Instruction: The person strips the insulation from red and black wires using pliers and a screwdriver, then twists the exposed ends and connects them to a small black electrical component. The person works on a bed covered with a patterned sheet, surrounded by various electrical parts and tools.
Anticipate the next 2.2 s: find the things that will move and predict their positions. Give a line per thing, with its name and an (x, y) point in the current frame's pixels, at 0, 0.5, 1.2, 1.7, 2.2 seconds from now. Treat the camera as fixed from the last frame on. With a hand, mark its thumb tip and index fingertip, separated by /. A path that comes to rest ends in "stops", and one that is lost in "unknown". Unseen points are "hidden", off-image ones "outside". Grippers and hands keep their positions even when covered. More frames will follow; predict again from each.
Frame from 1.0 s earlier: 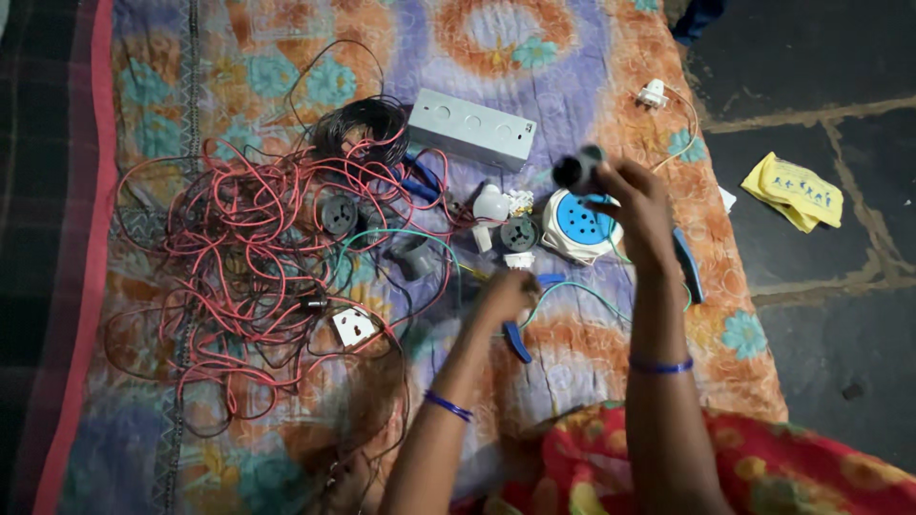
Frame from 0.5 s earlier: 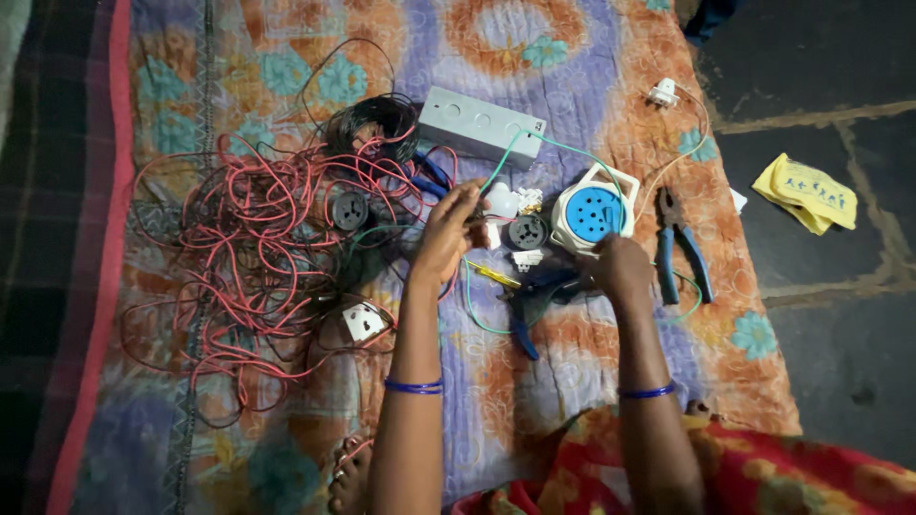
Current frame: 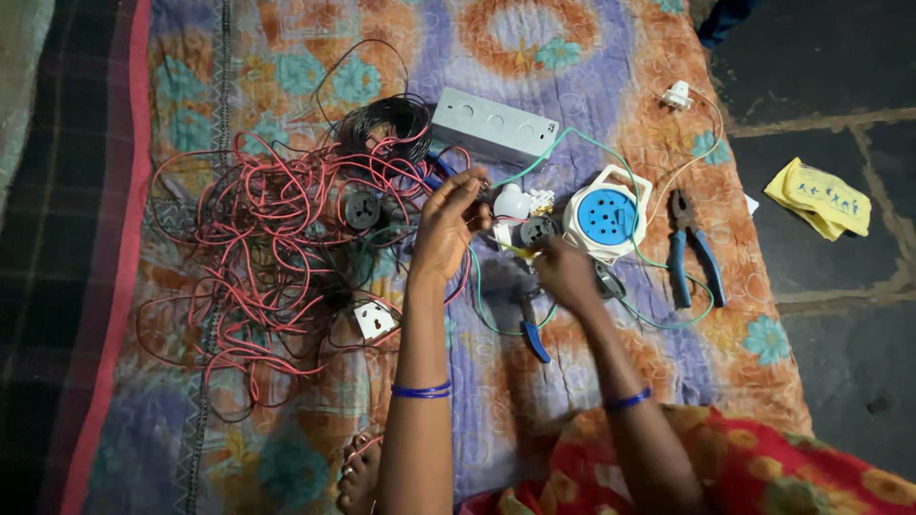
green wire: (608, 149) (603, 152) (617, 161) (622, 164) (625, 168)
yellow screwdriver: (521, 253) (530, 216) (542, 224) (548, 228) (549, 227)
left hand: (471, 186)/(482, 176) (465, 180)/(479, 180) (472, 180)/(486, 186) (477, 180)/(490, 187) (481, 178)/(494, 191)
right hand: (539, 258)/(536, 249) (543, 229)/(548, 219) (536, 230)/(545, 216) (538, 234)/(548, 216) (548, 229)/(541, 216)

